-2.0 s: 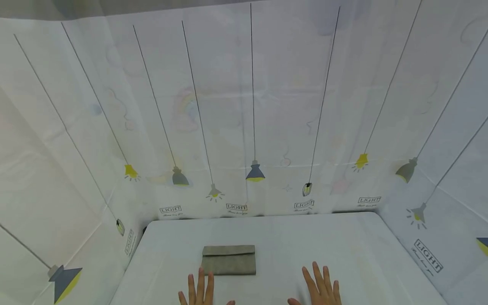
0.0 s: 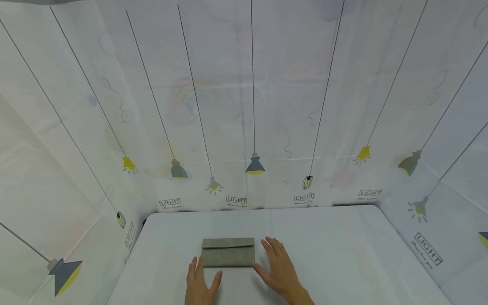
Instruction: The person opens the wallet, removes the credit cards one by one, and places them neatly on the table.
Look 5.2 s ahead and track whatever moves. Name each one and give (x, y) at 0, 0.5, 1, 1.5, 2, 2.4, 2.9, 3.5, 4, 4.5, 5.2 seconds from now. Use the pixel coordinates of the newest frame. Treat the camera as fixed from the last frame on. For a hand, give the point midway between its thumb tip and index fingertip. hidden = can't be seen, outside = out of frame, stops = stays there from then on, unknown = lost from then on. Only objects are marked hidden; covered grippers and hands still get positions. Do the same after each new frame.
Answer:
right hand: (264, 250) (252, 245) (247, 245) (244, 243) (242, 242) (240, 243) (242, 242) (242, 242) (241, 241) (241, 240) (242, 236)

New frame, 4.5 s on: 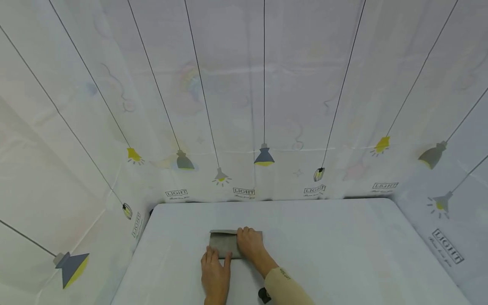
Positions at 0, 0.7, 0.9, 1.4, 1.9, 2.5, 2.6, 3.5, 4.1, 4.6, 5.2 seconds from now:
left hand: (230, 250) (230, 251) (230, 251) (230, 251) (230, 252) (225, 251) (222, 249) (216, 235) (213, 240) (211, 248) (211, 269)
right hand: (249, 234) (250, 230) (253, 229) (259, 226) (265, 228) stops

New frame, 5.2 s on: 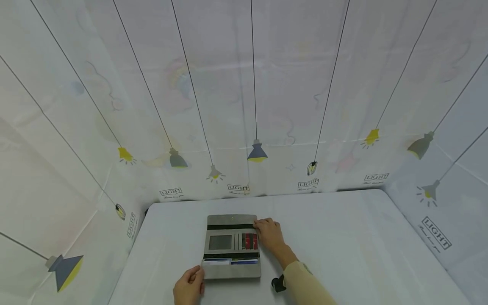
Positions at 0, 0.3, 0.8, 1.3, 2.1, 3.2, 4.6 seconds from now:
left hand: (208, 265) (210, 273) (214, 276) stops
right hand: (261, 225) (260, 226) (260, 226) (260, 226) (260, 248) (258, 266) (261, 265)

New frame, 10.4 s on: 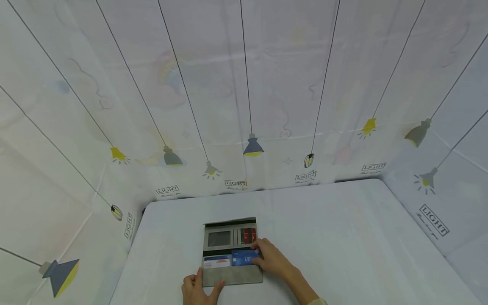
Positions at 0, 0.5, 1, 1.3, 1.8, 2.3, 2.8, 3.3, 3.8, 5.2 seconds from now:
blue VIP card: (245, 258) (246, 252) (256, 245) (263, 242) (275, 229) (272, 216) (271, 205) stops
right hand: (257, 252) (259, 247) (269, 244) (277, 244) (288, 232) (284, 219) (283, 211) (285, 208) (285, 209) (277, 213)

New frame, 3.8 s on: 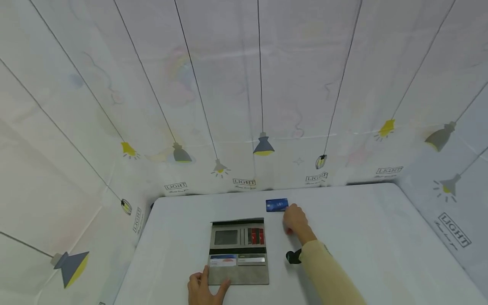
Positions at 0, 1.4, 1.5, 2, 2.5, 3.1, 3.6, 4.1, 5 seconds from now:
right hand: (293, 210) (286, 215) (284, 215) (271, 220) (257, 233) (249, 246) (244, 255) (241, 260) (240, 261)

